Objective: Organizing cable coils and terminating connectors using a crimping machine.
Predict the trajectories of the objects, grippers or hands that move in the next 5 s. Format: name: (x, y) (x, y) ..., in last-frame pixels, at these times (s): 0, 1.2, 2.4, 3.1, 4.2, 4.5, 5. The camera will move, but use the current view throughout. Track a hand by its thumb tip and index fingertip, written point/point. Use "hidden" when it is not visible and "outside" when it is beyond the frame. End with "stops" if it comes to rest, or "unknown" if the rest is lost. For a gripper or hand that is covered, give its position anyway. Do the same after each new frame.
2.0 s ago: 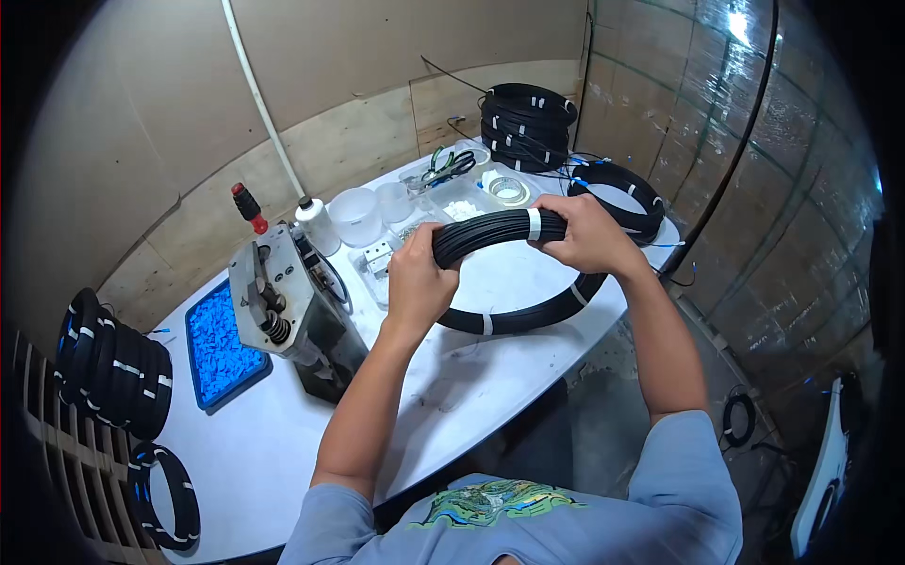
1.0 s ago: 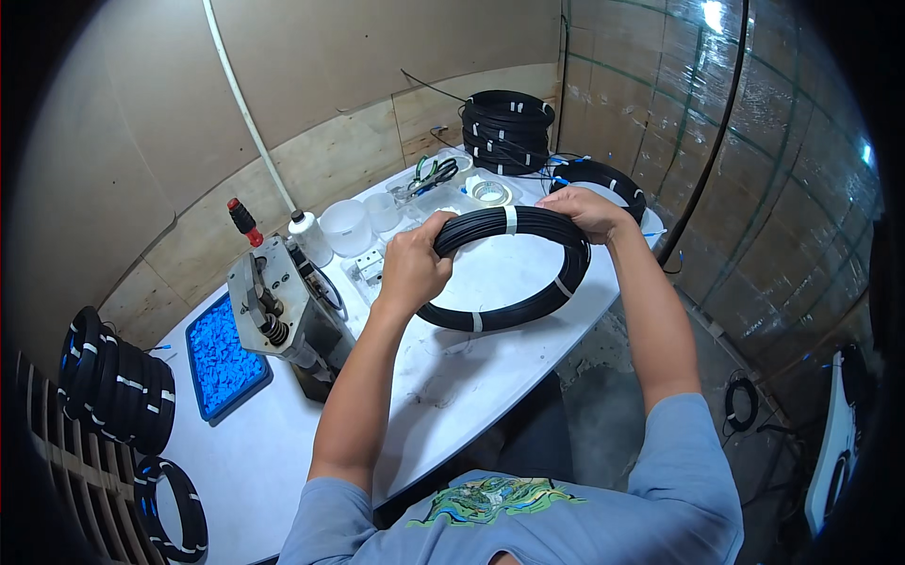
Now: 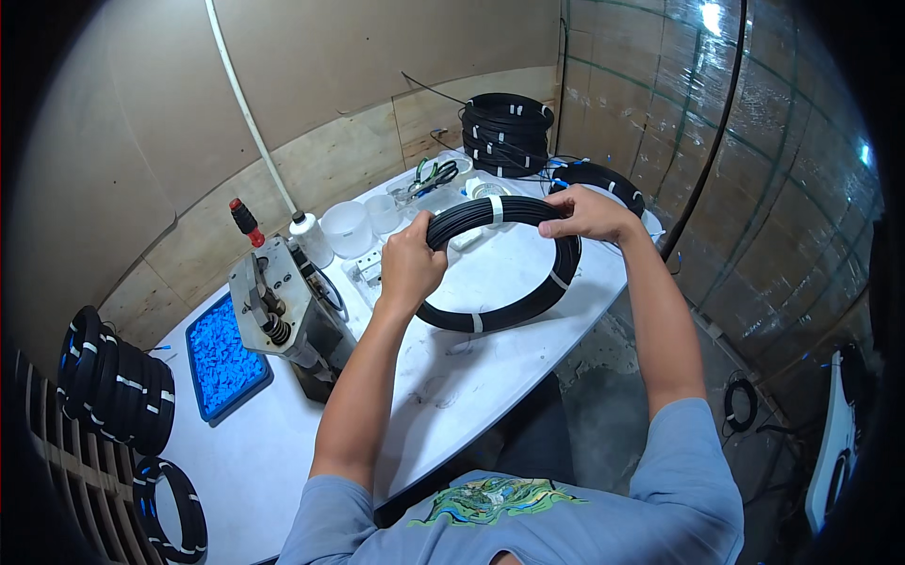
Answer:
black cable coil with white tape bands: (493, 264) (486, 269) (497, 262) (456, 265) (473, 264) (484, 219) (470, 258)
left hand: (439, 244)/(435, 226) (442, 224)/(425, 218) (471, 224)/(426, 184) (422, 265)/(406, 253) (417, 244)/(398, 241) (416, 270)/(409, 264) (400, 261)/(389, 251)
right hand: (537, 237)/(543, 231) (505, 242)/(514, 230) (516, 227)/(524, 217) (511, 269)/(535, 237) (532, 259)/(536, 269) (544, 242)/(543, 264) (565, 229)/(553, 221)

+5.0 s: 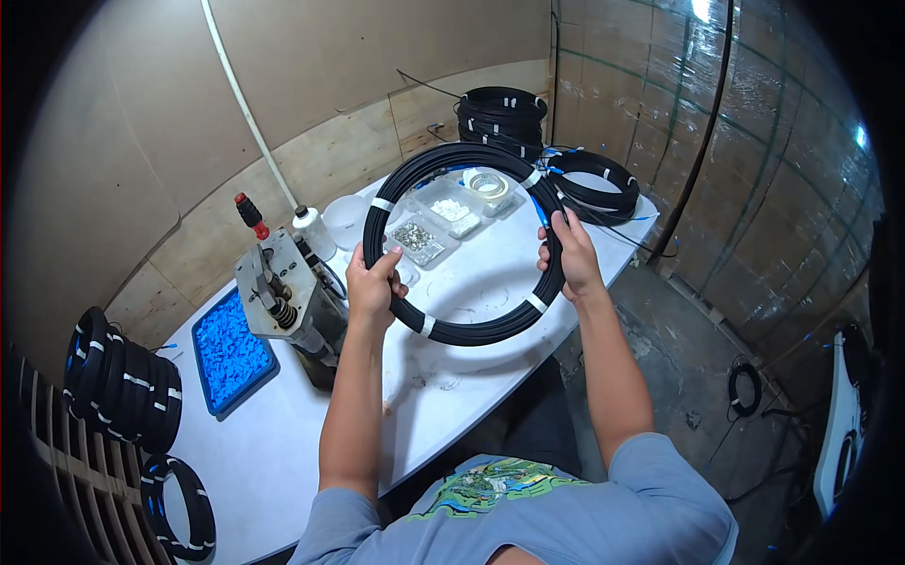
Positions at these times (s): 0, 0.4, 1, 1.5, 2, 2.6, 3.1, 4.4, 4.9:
black cable coil with white tape bands: (465, 243) (468, 247) (468, 203) (473, 248) (471, 247) (468, 258) (468, 217) (466, 225) (465, 245)
left hand: (398, 248)/(386, 239) (400, 246)/(394, 243) (407, 259)/(406, 248) (405, 266)/(401, 250) (403, 257)/(400, 250) (395, 242)/(400, 241) (420, 269)/(410, 259) (376, 230)/(390, 255) (381, 227)/(389, 250)
right hand: (555, 212)/(544, 205) (548, 211)/(543, 212) (555, 227)/(548, 222) (558, 215)/(553, 200) (533, 233)/(542, 222) (530, 250)/(540, 239) (541, 250)/(550, 245) (552, 233)/(550, 238) (554, 233)/(543, 246)

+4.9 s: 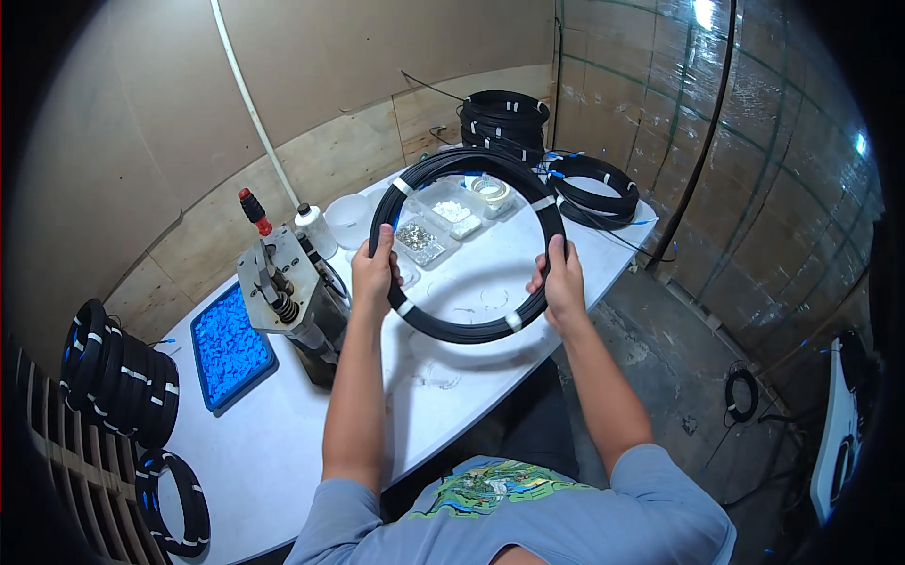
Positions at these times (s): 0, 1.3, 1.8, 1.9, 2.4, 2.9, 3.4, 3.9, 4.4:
black cable coil with white tape bands: (468, 244) (473, 242) (472, 250) (468, 248) (470, 254) (478, 217) (473, 227) (471, 242) (474, 246)
left hand: (386, 225)/(393, 248) (399, 246)/(390, 247) (404, 245)/(396, 250) (400, 243)/(393, 248) (401, 242)/(395, 250) (387, 258)/(412, 245) (399, 242)/(387, 250) (401, 230)/(392, 243) (401, 217)/(406, 233)
right hand: (556, 234)/(545, 246) (576, 215)/(564, 198) (565, 225)/(557, 210) (565, 229)/(557, 214) (553, 234)/(551, 228) (577, 240)/(568, 235) (599, 186)/(568, 172) (542, 229)/(558, 203) (546, 238)/(547, 230)

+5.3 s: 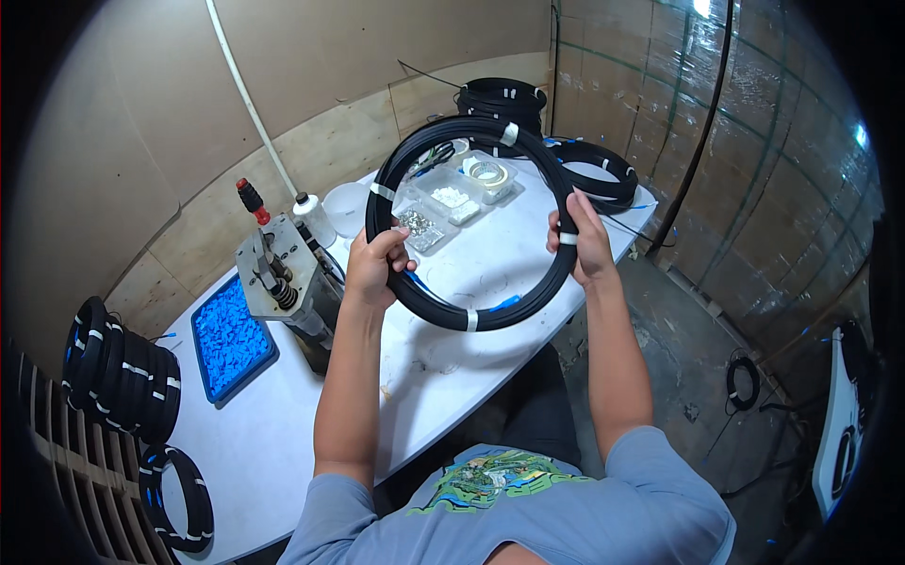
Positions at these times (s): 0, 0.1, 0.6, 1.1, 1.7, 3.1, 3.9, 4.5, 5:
black cable coil with white tape bands: (471, 223) (469, 227) (470, 244) (483, 203) (471, 218) (482, 222) (482, 237) (466, 245) (474, 251)
left hand: (400, 228)/(393, 223) (398, 226)/(391, 221) (405, 228)/(398, 223) (390, 240)/(406, 228) (403, 236)/(392, 226) (410, 230)/(397, 224) (399, 242)/(387, 269) (379, 214)/(390, 236) (343, 207)/(394, 222)
right hand: (577, 194)/(558, 185) (566, 201)/(556, 199) (536, 223)/(542, 219) (547, 227)/(558, 218) (578, 200)/(550, 199) (562, 224)/(560, 225) (561, 212)/(562, 210) (552, 218)/(560, 188) (597, 201)/(546, 203)

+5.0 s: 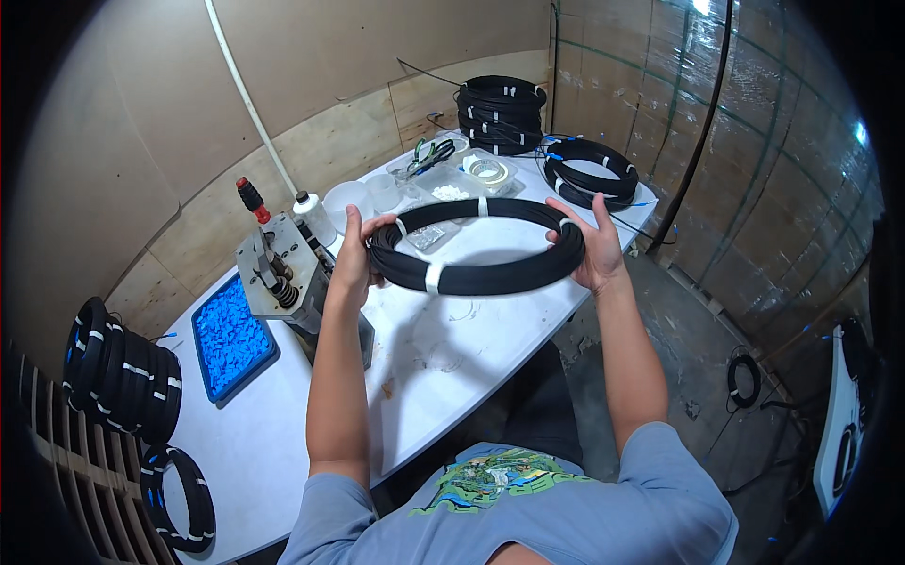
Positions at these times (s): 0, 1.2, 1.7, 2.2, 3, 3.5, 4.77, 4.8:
black cable coil with white tape bands: (477, 247) (474, 220) (473, 226) (475, 228) (475, 224) (471, 232) (474, 243) (473, 243)
left hand: (346, 203)/(397, 218) (414, 231)/(403, 233) (404, 220)/(390, 213) (401, 227)/(392, 228) (407, 238)/(396, 222) (394, 230)/(387, 214) (381, 212)/(392, 220) (379, 213)/(389, 216)
right hand: (600, 198)/(549, 200) (574, 189)/(558, 196) (552, 207)/(554, 196) (554, 226)/(564, 186) (579, 197)/(559, 202) (568, 201)/(568, 191) (560, 206)/(560, 188) (559, 206)/(560, 189)

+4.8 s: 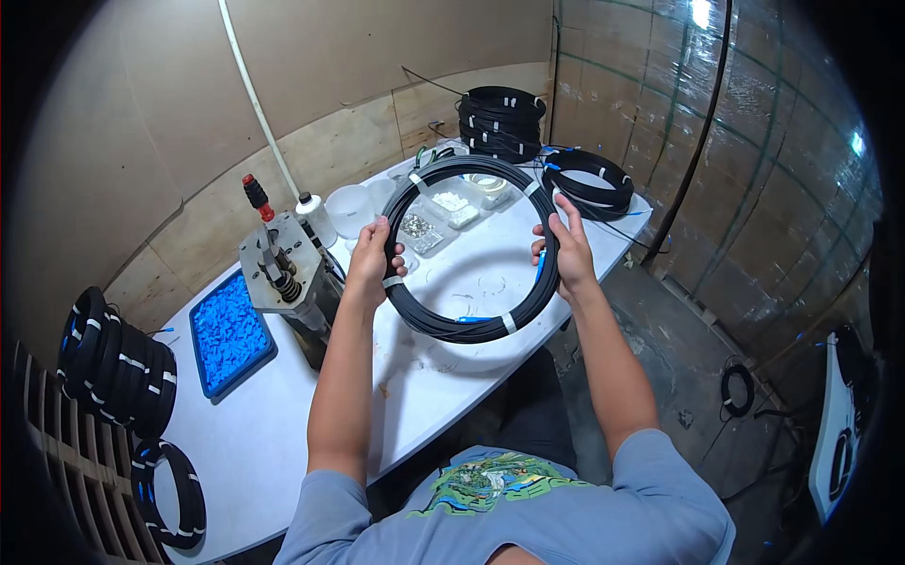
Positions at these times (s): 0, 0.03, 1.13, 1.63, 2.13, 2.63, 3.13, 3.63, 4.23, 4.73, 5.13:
black cable coil with white tape bands: (471, 249) (470, 249) (474, 240) (471, 240) (387, 252) (211, 448) (194, 508) (155, 484) (165, 486) stops
left hand: (381, 216)/(391, 225) (379, 217)/(388, 221) (409, 229)/(409, 240) (408, 233)/(404, 234) (307, 269)/(282, 264) (186, 506)/(159, 503) (196, 560)/(179, 561) (152, 530)/(143, 526) stops
right hand: (554, 214)/(555, 197) (553, 214)/(555, 198) (550, 214)/(543, 222) (546, 223)/(541, 220) (486, 192)/(470, 192) (235, 340)/(225, 329) (189, 450)/(177, 421) (143, 433)/(140, 413) (157, 439)/(154, 421) stops

